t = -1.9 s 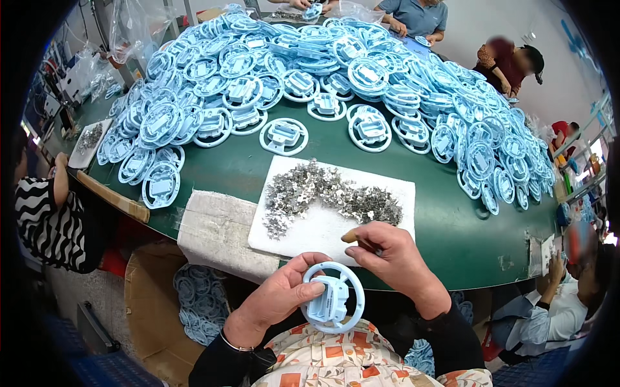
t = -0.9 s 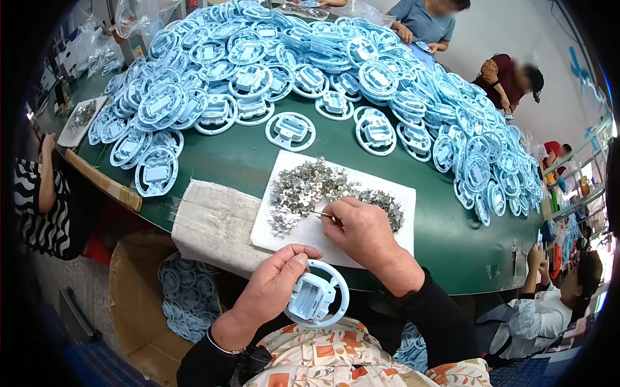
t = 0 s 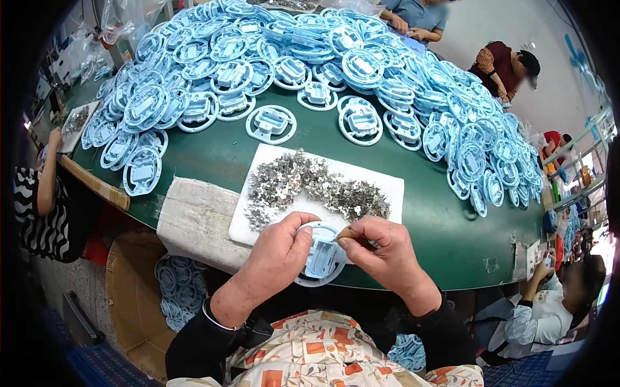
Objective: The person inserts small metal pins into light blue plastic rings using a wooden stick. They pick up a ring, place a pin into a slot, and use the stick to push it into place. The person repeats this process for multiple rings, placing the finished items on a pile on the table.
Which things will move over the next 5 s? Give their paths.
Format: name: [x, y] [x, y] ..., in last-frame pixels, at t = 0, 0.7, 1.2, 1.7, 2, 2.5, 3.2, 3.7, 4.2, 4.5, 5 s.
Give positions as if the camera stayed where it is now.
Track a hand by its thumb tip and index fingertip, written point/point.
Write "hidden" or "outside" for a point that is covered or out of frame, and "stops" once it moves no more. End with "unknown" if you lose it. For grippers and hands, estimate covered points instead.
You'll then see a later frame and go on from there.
light blue plastic ring: [319, 254] [318, 256] [319, 257] [320, 257] [320, 258] [326, 262] [336, 270] [343, 294] [364, 299] [341, 327] [315, 314]
thin stick tool: [356, 239] hidden hidden hidden hidden [363, 235] [371, 246] [395, 253] [367, 207] [350, 182] [325, 145]
left hand: [309, 230]/[314, 227] [308, 226]/[312, 221] [308, 226]/[312, 221] [308, 226]/[311, 224] [308, 226]/[312, 223] [312, 233]/[325, 225] [338, 269]/[362, 250] [338, 277]/[370, 274] [335, 298]/[350, 272] [337, 308]/[343, 297] [310, 290]/[319, 290]
right hand: [342, 243]/[344, 239] [338, 258]/[330, 236] [351, 256]/[337, 241] [353, 255]/[339, 242] [349, 256]/[341, 250] [354, 245]/[353, 248] [362, 267]/[368, 256] [374, 277]/[380, 277] [377, 329]/[379, 312] [368, 316]/[357, 306] [323, 158]/[324, 152]

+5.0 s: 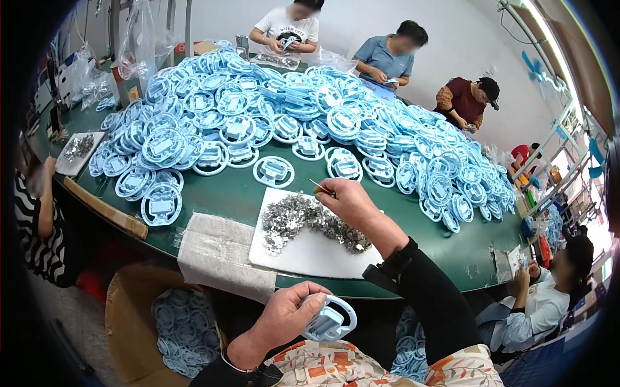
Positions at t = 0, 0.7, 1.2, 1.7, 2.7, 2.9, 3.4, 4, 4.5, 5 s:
light blue plastic ring: [327, 318] [316, 295] [315, 282] [302, 270] [325, 274] stops
thin stick tool: [321, 187] [327, 206] [336, 217] [332, 217] [348, 250] [351, 257] [339, 260] hidden hidden hidden
left hand: [322, 297]/[328, 299] [308, 262]/[318, 270] [318, 244]/[315, 244] [307, 232]/[300, 231] [322, 250]/[326, 247] [320, 253]/[324, 250] [320, 253]/[323, 250] stops
right hand: [319, 197]/[320, 193] [322, 223]/[323, 218] [333, 233]/[334, 231] [330, 232]/[332, 230] [352, 254]/[351, 249] [352, 266]/[352, 259] [348, 266]/[348, 259] [355, 260]/[348, 249] [351, 281]/[336, 260] [357, 274]/[340, 260]

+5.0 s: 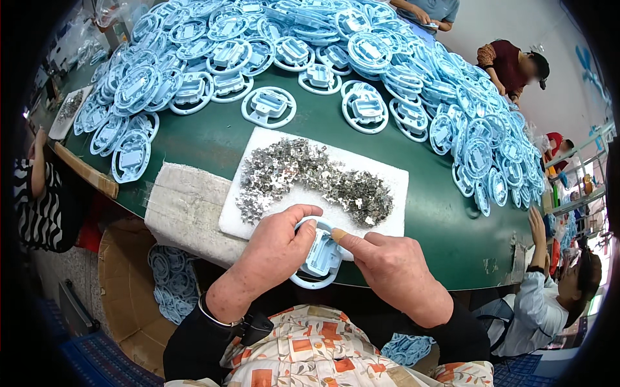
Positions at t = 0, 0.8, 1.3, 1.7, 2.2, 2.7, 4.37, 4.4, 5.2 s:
light blue plastic ring: [316, 253] [340, 274] [311, 260] [302, 262] [142, 281] hidden hidden hidden hidden
light blue plastic ring: [365, 109] [365, 109] [365, 109] [365, 109] [365, 109] [365, 109] [345, 231] [342, 231] [314, 282]
thin stick tool: hidden [357, 239] [355, 261] [314, 311] [437, 249] [433, 248] [412, 228] [407, 231] [275, 197]
left hand: [310, 225]/[315, 217] [328, 263]/[346, 229] [315, 246]/[342, 233] [305, 248]/[343, 234] [133, 268]/[150, 259] [301, 170]/[301, 143] [314, 246]/[315, 209] [309, 243]/[315, 215] [308, 257]/[320, 257]
right hand: [359, 256]/[339, 237] [358, 251]/[352, 254] [350, 268]/[339, 243] [326, 302]/[312, 281] [430, 252]/[424, 239] [426, 251]/[421, 240] [385, 250]/[372, 243] [381, 252]/[367, 246] [286, 207]/[290, 198]

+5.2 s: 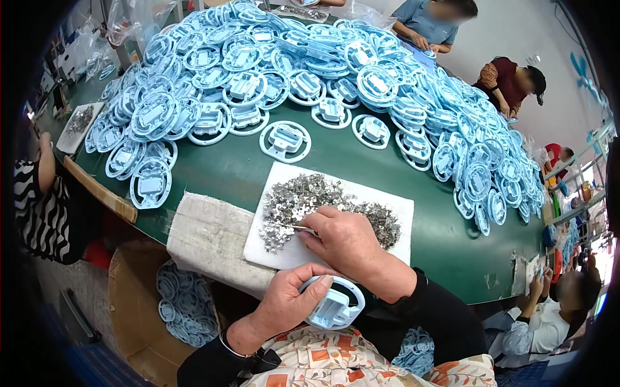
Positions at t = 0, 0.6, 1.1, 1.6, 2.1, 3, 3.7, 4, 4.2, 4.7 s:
light blue plastic ring: [331, 303] [331, 287] [338, 286] [332, 284] stops
thin stick tool: [295, 227] hidden hidden [364, 267] [352, 267] [367, 255] [373, 267] [356, 269] [354, 262] [362, 263]
small metal pin: hidden [334, 249] [347, 253] [346, 261] [346, 269] [355, 259] hidden hidden hidden hidden
left hand: [328, 281]/[337, 281] [328, 253]/[332, 252] [342, 256]/[341, 254] [330, 255]/[336, 251] [334, 263]/[337, 252] [347, 268]/[343, 266] [331, 259]/[337, 254] [333, 261]/[339, 253] [338, 269]/[335, 254] [327, 258]/[335, 252]
right hand: [306, 236]/[309, 228] [347, 257]/[351, 249] [357, 257]/[356, 257] [362, 276]/[363, 267] [358, 276]/[359, 267] [363, 264]/[368, 258] [357, 273]/[359, 267] [352, 274]/[355, 270] [355, 275]/[357, 265] [364, 287]/[349, 265]

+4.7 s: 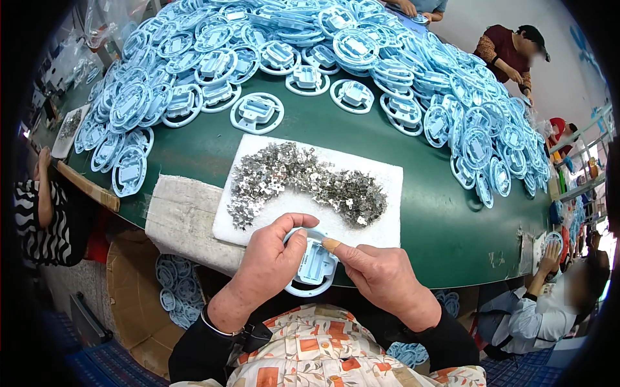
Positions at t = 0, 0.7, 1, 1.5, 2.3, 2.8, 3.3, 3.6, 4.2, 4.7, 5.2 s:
light blue plastic ring: [310, 262] [308, 262] [327, 278] [332, 277] [311, 262] [315, 258] stops
thin stick tool: [342, 239] [355, 240] [361, 240] [388, 237] [383, 239] [379, 240] hidden hidden hidden hidden hidden
left hand: [303, 234]/[313, 227] [298, 232]/[312, 222] [316, 252]/[330, 233] [323, 255]/[339, 237] [311, 246]/[346, 235] [303, 248]/[311, 218] [315, 262]/[306, 219] [314, 260]/[305, 218] [313, 256]/[306, 218] stops
right hand: [347, 267]/[327, 241] [354, 259]/[349, 235] [355, 252]/[343, 246] [371, 258]/[355, 244] [339, 294]/[330, 270] [381, 255]/[374, 241] [347, 265]/[332, 247] [348, 264]/[329, 246] [348, 265]/[336, 241] [355, 263]/[340, 241] [344, 263]/[345, 248]

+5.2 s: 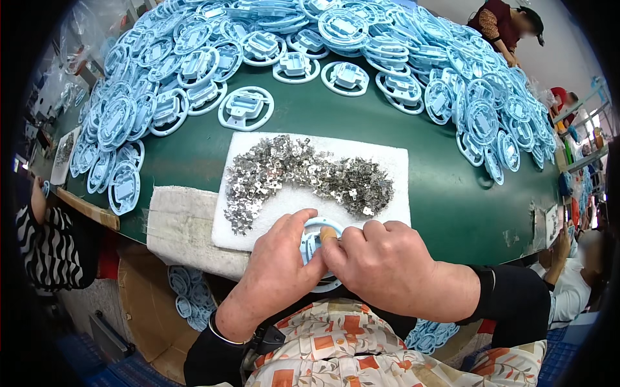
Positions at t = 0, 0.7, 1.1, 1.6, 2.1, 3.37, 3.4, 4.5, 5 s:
light blue plastic ring: [320, 254] [323, 255] [323, 254] [317, 264] [311, 263] [328, 276] [329, 275] [328, 282] [334, 283]
thin stick tool: hidden hidden hidden [382, 226] [331, 289] [341, 214] [341, 214] [349, 220] [370, 226]
left hand: [323, 251]/[312, 215] [320, 251]/[311, 215] [314, 245]/[309, 211] [314, 247]/[341, 230] [319, 259]/[348, 231] [315, 252]/[328, 244] [315, 252]/[328, 244] [326, 249]/[330, 253] [342, 245]/[341, 241]
right hand: [353, 259]/[352, 243] [366, 256]/[351, 233] [362, 254]/[349, 229] [371, 246]/[360, 232] [343, 287]/[322, 263] [361, 219]/[359, 213] [360, 218]/[359, 212] [359, 225]/[361, 217] [355, 238]/[352, 233]

